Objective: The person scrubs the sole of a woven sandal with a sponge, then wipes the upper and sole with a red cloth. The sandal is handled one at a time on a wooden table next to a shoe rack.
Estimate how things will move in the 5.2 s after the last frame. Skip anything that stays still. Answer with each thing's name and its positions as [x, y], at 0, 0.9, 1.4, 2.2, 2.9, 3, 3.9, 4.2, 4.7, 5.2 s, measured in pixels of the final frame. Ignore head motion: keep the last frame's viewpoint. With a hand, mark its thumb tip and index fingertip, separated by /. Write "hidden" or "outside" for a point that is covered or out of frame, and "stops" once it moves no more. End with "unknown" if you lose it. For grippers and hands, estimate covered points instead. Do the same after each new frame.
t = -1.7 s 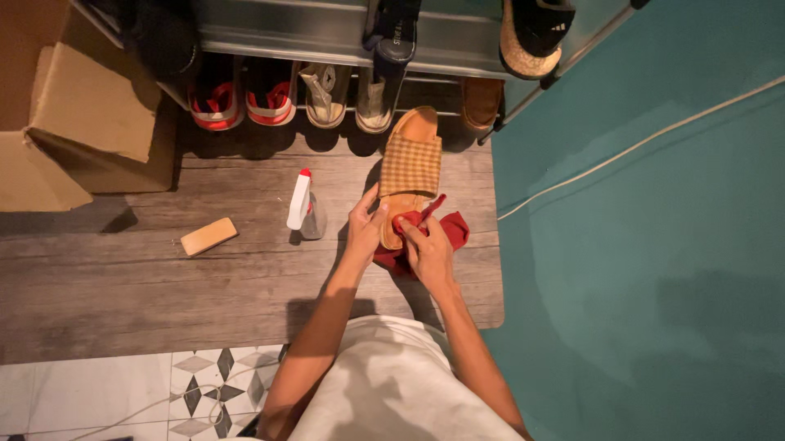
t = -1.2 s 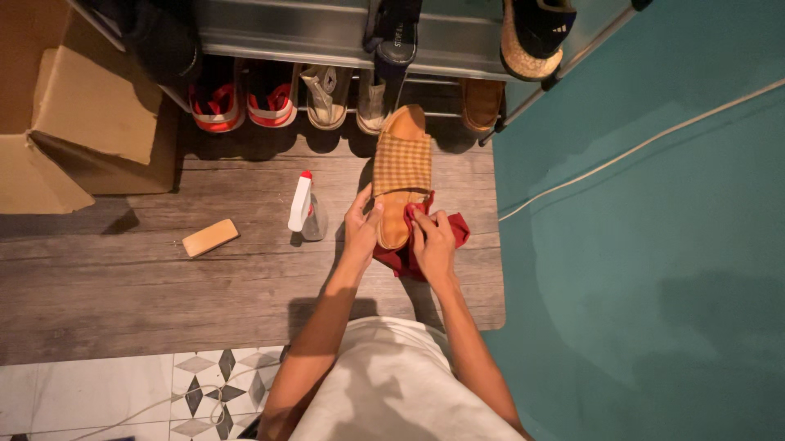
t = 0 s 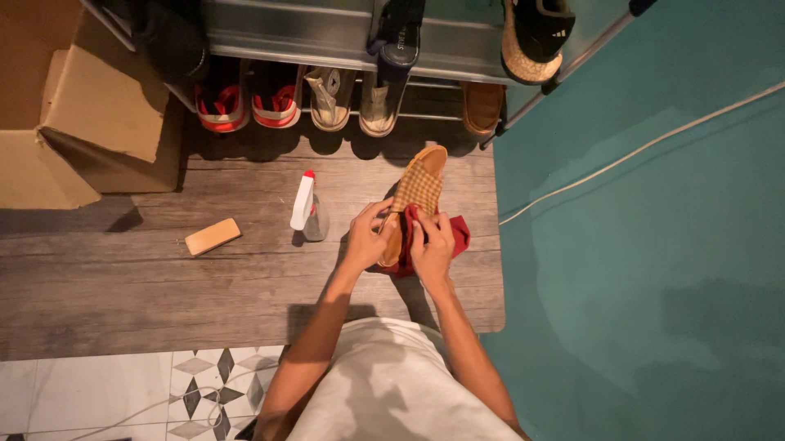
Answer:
tan sandal with woven checkered strap: [412, 202] [398, 190] [407, 194] [395, 211] [392, 219] [394, 221] [395, 217] [398, 215] [399, 216] [403, 200]
left hand: [393, 222]/[392, 198] [376, 210]/[374, 190] [383, 213]/[382, 193] [364, 220]/[366, 202] [360, 224]/[365, 205] [362, 226]/[367, 206] [364, 224]/[367, 206] [366, 223]/[368, 206] [370, 223]/[375, 208] [378, 219]/[384, 207]
right hand: [417, 223]/[418, 209] [408, 232]/[406, 217] [411, 220]/[410, 208] [454, 206]/[456, 193] [422, 208]/[420, 189] [429, 208]/[426, 189] [453, 184]/[453, 174] [456, 188]/[452, 176] [446, 197]/[443, 185] [430, 206]/[431, 195]

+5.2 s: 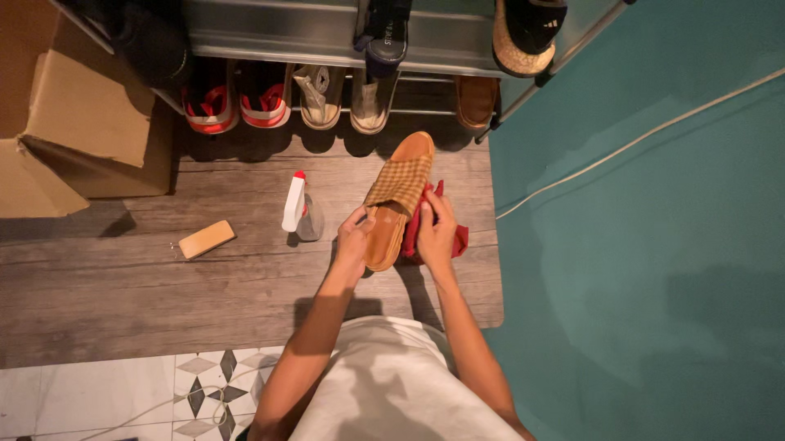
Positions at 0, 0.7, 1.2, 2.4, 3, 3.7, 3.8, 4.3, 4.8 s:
tan sandal with woven checkered strap: [397, 198] [392, 195] [392, 199] [380, 206] [378, 204] [391, 203] [394, 204] [402, 203] [409, 204]
red cloth: [432, 232] [434, 241] [434, 242] [428, 241] [429, 243] [406, 244] [408, 245] [412, 240] [416, 239]
left hand: [373, 218]/[378, 206] [370, 213]/[377, 202] [373, 220]/[383, 209] [377, 215]/[377, 209] [383, 219]/[365, 218] [361, 233]/[354, 210] [358, 227]/[351, 202] [359, 215]/[362, 202] [373, 231]/[373, 219]
right hand: [425, 204]/[425, 193] [403, 240]/[400, 225] [405, 231]/[403, 219] [406, 246]/[403, 224] [400, 235]/[414, 216] [429, 220]/[438, 214] [432, 218]/[439, 213] [448, 212]/[466, 201] [414, 222]/[419, 210]

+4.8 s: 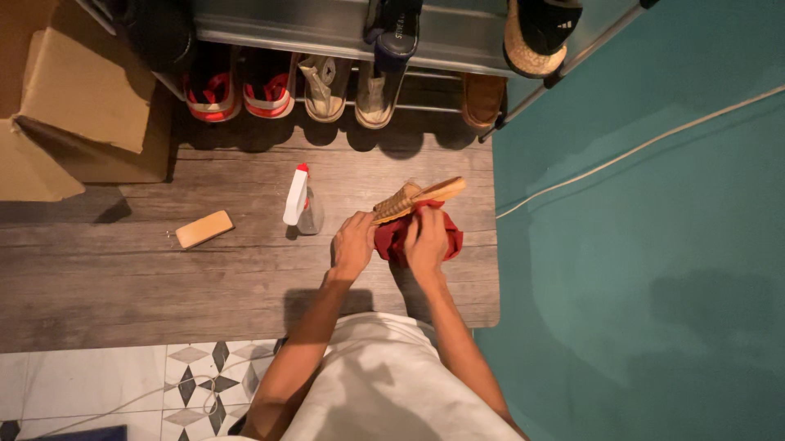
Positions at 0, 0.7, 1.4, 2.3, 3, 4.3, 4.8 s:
tan sandal with woven checkered strap: [411, 201] [408, 203] [404, 204] [396, 199] [392, 193] [390, 188] [393, 183]
red cloth: [417, 236] [418, 232] [424, 233] [428, 231] [425, 229] [420, 222] [420, 217]
left hand: [374, 227]/[374, 215] [371, 227]/[371, 215] [371, 229]/[377, 216] [373, 246]/[379, 226] [370, 229]/[372, 210] [365, 215]/[366, 215] [366, 217]/[368, 211]
right hand: [415, 220]/[421, 207] [404, 226]/[413, 215] [385, 250]/[381, 227] [395, 235]/[394, 215] [388, 239]/[383, 217] [382, 233]/[372, 211] [371, 207]/[370, 187]

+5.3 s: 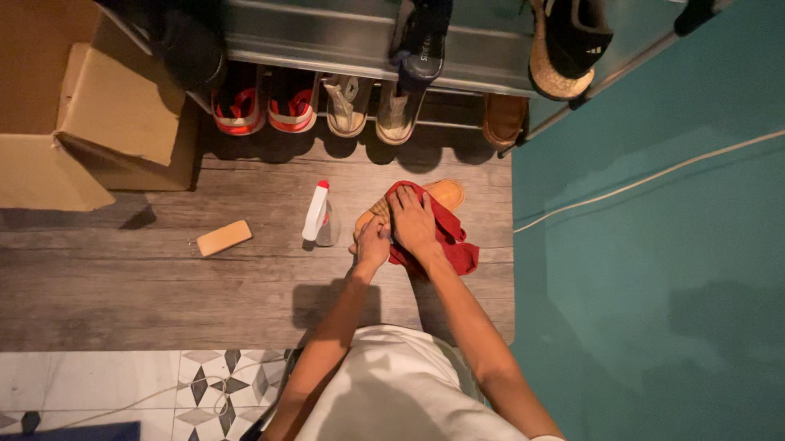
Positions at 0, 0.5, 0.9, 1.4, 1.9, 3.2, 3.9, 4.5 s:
red cloth: [437, 232] [443, 242] [443, 246] [442, 249] [432, 249] stops
left hand: [388, 224]/[386, 223] [388, 222]/[387, 222] [389, 221]/[386, 223] [386, 224]/[385, 228] [387, 224]/[384, 224] [387, 223]/[387, 226] [400, 230]/[388, 224] [403, 236]/[387, 224]
right hand: [396, 219]/[394, 194] [402, 243]/[397, 217] [421, 251]/[424, 223] [421, 252]/[425, 225] [428, 244]/[433, 213] [442, 212]/[448, 184] [444, 234]/[432, 216] [443, 221]/[447, 192]

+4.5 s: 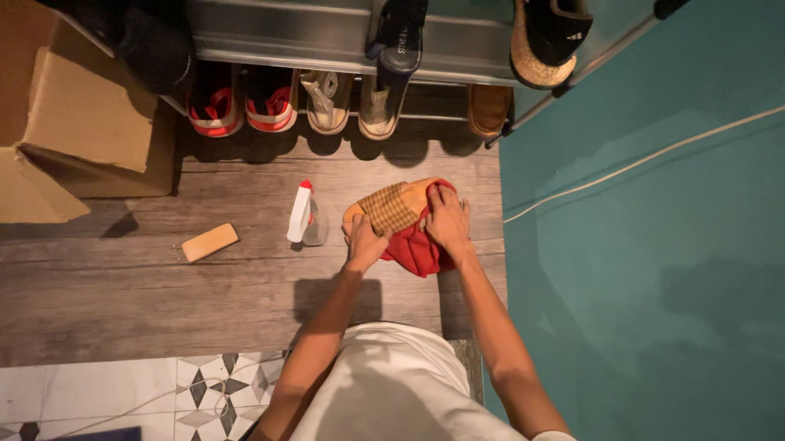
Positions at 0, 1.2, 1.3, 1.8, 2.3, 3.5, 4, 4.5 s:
tan sandal with woven checkered strap: [396, 205] [402, 201] [408, 200] [412, 208] [401, 204] [399, 211] [405, 202] [405, 201]
red cloth: [420, 239] [420, 240] [420, 239] [421, 240] [487, 239] [428, 256] [430, 245] [429, 243]
left hand: [390, 231]/[374, 220] [369, 238]/[377, 219] [376, 233]/[381, 217] [376, 212]/[377, 205] [363, 208]/[368, 204] [364, 215]/[367, 201] [365, 214]/[373, 194] [366, 212]/[373, 192]
right hand: [430, 215]/[433, 186] [448, 226]/[456, 203] [452, 227]/[458, 204] [453, 232]/[458, 208] [527, 255]/[551, 233] [437, 237]/[452, 223] [382, 225]/[381, 206] [378, 257]/[378, 223]

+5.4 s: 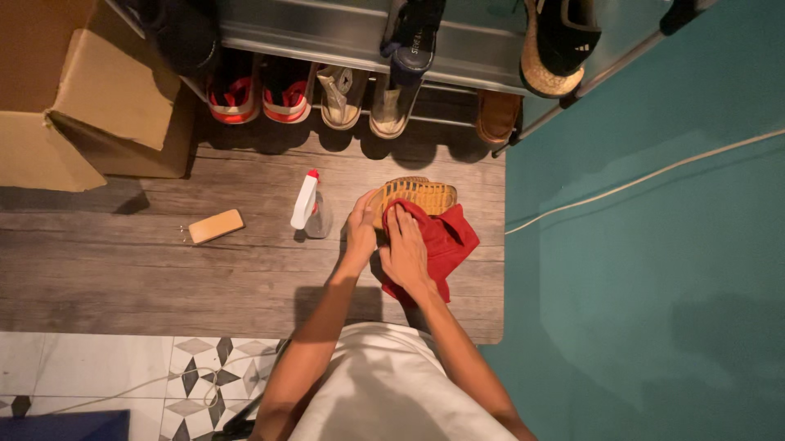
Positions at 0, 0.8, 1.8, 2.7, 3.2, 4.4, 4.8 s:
right hand: [386, 246]/[392, 209] [399, 237]/[403, 204] [392, 245]/[392, 211] [396, 234]/[406, 196] [393, 249]/[403, 209] [418, 232]/[426, 196] [407, 251]/[409, 213]

